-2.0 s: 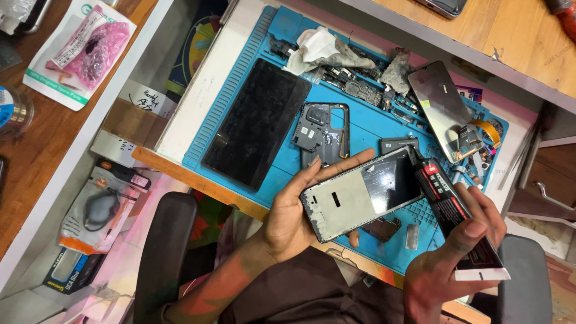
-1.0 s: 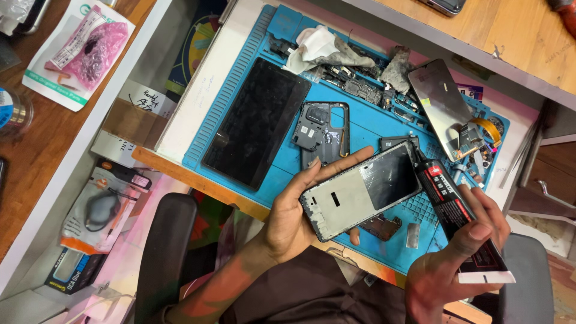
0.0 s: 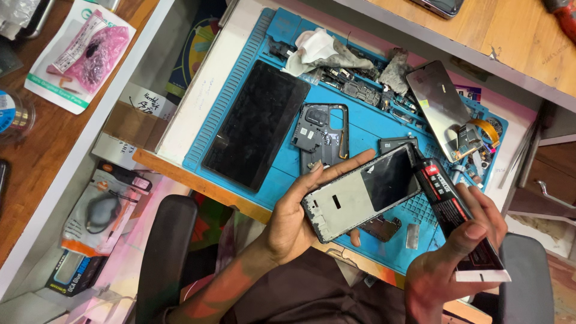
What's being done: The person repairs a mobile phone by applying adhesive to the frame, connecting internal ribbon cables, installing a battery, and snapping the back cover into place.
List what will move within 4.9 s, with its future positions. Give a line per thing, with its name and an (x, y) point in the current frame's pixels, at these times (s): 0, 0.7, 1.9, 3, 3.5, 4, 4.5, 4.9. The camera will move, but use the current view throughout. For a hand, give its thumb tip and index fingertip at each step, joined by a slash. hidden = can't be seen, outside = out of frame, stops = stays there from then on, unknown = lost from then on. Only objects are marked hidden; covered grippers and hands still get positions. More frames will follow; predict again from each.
phone mid-frame: (363, 193) (362, 193) (360, 193) (361, 190) (360, 193) (359, 180) stops
black and red adhesive tube: (455, 221) (456, 222) (457, 225) (459, 225) (460, 226) (507, 213) (481, 215) (464, 216)
left hand: (317, 161)/(371, 160) (315, 162)/(371, 156) (316, 163)/(369, 157) (315, 161)/(370, 154) (314, 164)/(369, 157) (310, 165)/(359, 145) (313, 173)/(361, 149) (314, 175)/(362, 150)
right hand: (478, 232)/(458, 192) (478, 234)/(460, 196) (478, 235)/(457, 199) (482, 237)/(459, 200) (483, 241)/(459, 205) (547, 231)/(514, 206) (523, 235)/(477, 204) (496, 231)/(466, 194)

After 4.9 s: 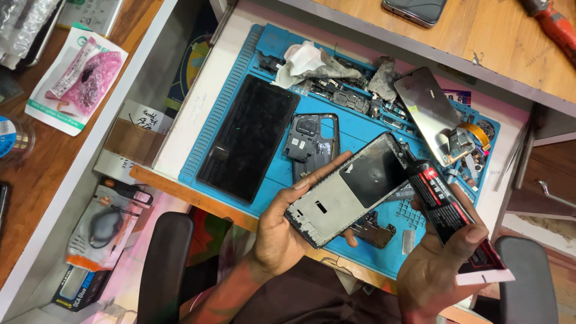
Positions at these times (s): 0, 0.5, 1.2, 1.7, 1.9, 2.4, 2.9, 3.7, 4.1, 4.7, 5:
phone mid-frame: (347, 190) (348, 192) (331, 172) (324, 164) (322, 162) (323, 178) (335, 183) (351, 184) stops
black and red adhesive tube: (451, 221) (445, 218) (484, 200) (330, 216) (323, 219) (342, 238) (356, 245) (363, 241) stops
small black tube cap: hidden hidden hidden hidden hidden hidden (403, 213) (418, 244) stops
left hand: (300, 186)/(348, 158) (303, 186)/(350, 159) (283, 176)/(333, 156) (323, 229)/(333, 196) (323, 234)/(329, 200) (339, 259)/(339, 218) (348, 267)/(349, 227) (360, 261)/(368, 225) stops
right hand: (481, 236)/(455, 197) (468, 234)/(446, 197) (512, 219)/(480, 198) (351, 225)/(334, 209) (405, 223)/(359, 211) (365, 217)/(379, 221) (393, 224)/(398, 203) (423, 246)/(430, 232) (420, 245)/(428, 233) (429, 243)/(431, 233) (430, 246)/(430, 234)

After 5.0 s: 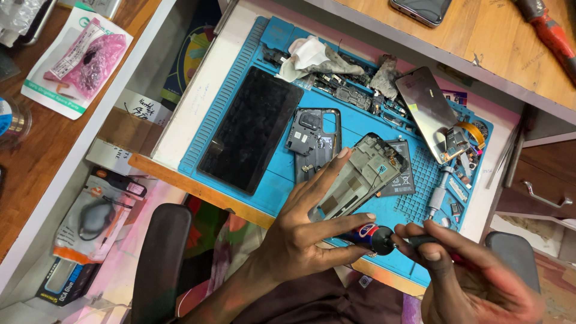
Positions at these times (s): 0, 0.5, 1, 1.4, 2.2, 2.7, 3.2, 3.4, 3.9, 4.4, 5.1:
phone mid-frame: (356, 180) (357, 180) (357, 180) (354, 178) (295, 164) (299, 170) (297, 175) (293, 175) (293, 178) (286, 172) (290, 180)
black and red adhesive tube: (368, 237) (367, 238) (367, 236) (368, 236) (417, 222) (382, 213) stops
small black tube cap: (419, 241) (420, 242) (397, 239) (398, 240) (413, 160) stops
replacement screen with orange ribbon cable: (431, 114) (431, 114) (431, 114) (431, 114) (431, 114) (428, 109) (416, 111) (413, 109) (421, 108) (424, 226) (444, 208)
left hand: (365, 257)/(372, 221) (365, 258)/(373, 222) (367, 259)/(372, 220) (366, 254)/(370, 216) (315, 217)/(310, 147) (316, 234)/(297, 139) (238, 169)/(287, 126) (236, 159)/(290, 125) (253, 165)/(294, 128) (247, 164)/(288, 125) (258, 180)/(282, 126)
right hand: (433, 240)/(433, 229) (435, 241)/(434, 232) (419, 279)/(406, 232) (372, 259)/(400, 218) (401, 192)/(428, 173) (425, 144)/(460, 128) (416, 149)/(454, 110) (417, 146)/(451, 106) (465, 115)/(465, 103) (447, 243)/(411, 229) (486, 230)/(443, 177)

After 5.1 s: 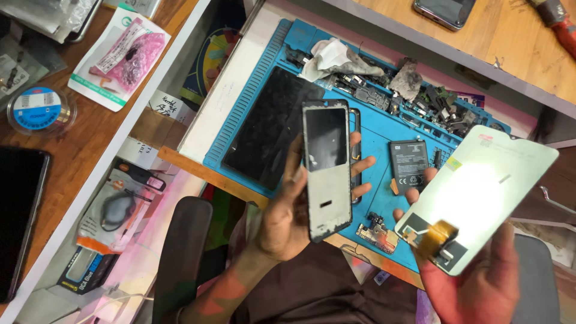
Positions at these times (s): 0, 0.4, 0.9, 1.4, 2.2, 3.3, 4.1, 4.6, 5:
phone mid-frame: (327, 170) (348, 180) (347, 180) (347, 182) (345, 178) (352, 188) (349, 186) stops
replacement screen with orange ribbon cable: (477, 198) (473, 203) (451, 211) (458, 212) (432, 213) (395, 191) (372, 188) (363, 190) (359, 186)
left hand: (300, 168)/(317, 120) (337, 204)/(336, 130) (336, 203)/(339, 131) (339, 204)/(340, 133) (336, 199)/(337, 132) (348, 214)/(350, 140) (349, 203)/(346, 140) (347, 197)/(346, 145) (347, 196)/(346, 146)
right hand: (514, 221)/(467, 173) (439, 227)/(513, 184) (402, 249)/(497, 195) (408, 243)/(507, 197) (390, 252)/(471, 195) (380, 239)/(427, 159) (367, 224)/(411, 142) (361, 228)/(401, 143) (361, 217)/(398, 137)

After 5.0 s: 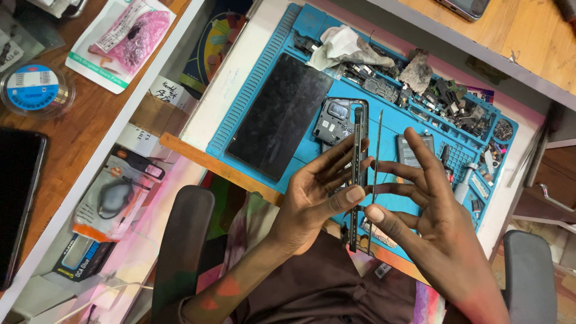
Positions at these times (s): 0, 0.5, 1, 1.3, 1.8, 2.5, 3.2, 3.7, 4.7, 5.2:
left hand: (358, 192)/(355, 139) (358, 193)/(353, 139) (357, 199)/(352, 139) (356, 196)/(351, 139) (358, 200)/(352, 138) (357, 196)/(350, 138) (360, 199)/(353, 137) (357, 195)/(351, 139) (361, 202)/(356, 141) (361, 204)/(358, 144)
right hand: (371, 214)/(412, 132) (371, 217)/(411, 132) (368, 215)/(407, 128) (368, 219)/(409, 129) (365, 215)/(406, 126) (368, 213)/(418, 124) (367, 211)/(415, 123) (371, 210)/(425, 118) (365, 215)/(410, 127) (365, 218)/(402, 130)

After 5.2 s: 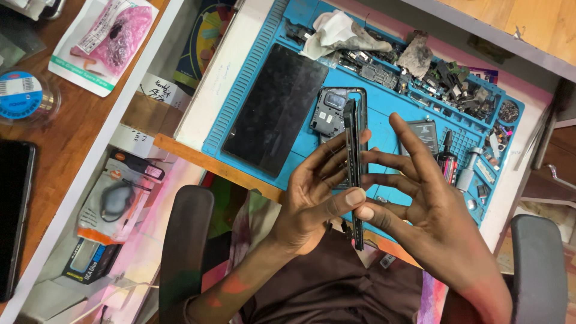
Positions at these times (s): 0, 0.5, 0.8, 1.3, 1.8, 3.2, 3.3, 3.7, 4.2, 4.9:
phone mid-frame: (352, 174) (350, 174) (355, 175) (357, 178) (362, 193) (361, 184) (361, 185) (359, 186) (323, 178) (323, 186)
replacement screen with orange ribbon cable: (359, 173) (354, 174) (358, 175) (361, 174) (362, 193) (361, 184) (361, 185) (359, 186) (383, 192) (355, 228)
left hand: (357, 197)/(353, 135) (355, 200)/(352, 133) (359, 207)/(357, 134) (360, 232)/(374, 154) (345, 184)/(370, 158) (330, 171)/(346, 134) (335, 172)/(348, 135) (330, 164)/(344, 143) (288, 154)/(336, 119) (270, 142)/(355, 131)
right hand: (362, 211)/(397, 118) (354, 217)/(382, 128) (355, 224)/(381, 141) (359, 238)/(379, 164) (352, 234)/(364, 173) (425, 213)/(421, 195) (419, 205)/(413, 195) (412, 211)/(412, 195) (349, 237)/(355, 216) (364, 212)/(361, 184)

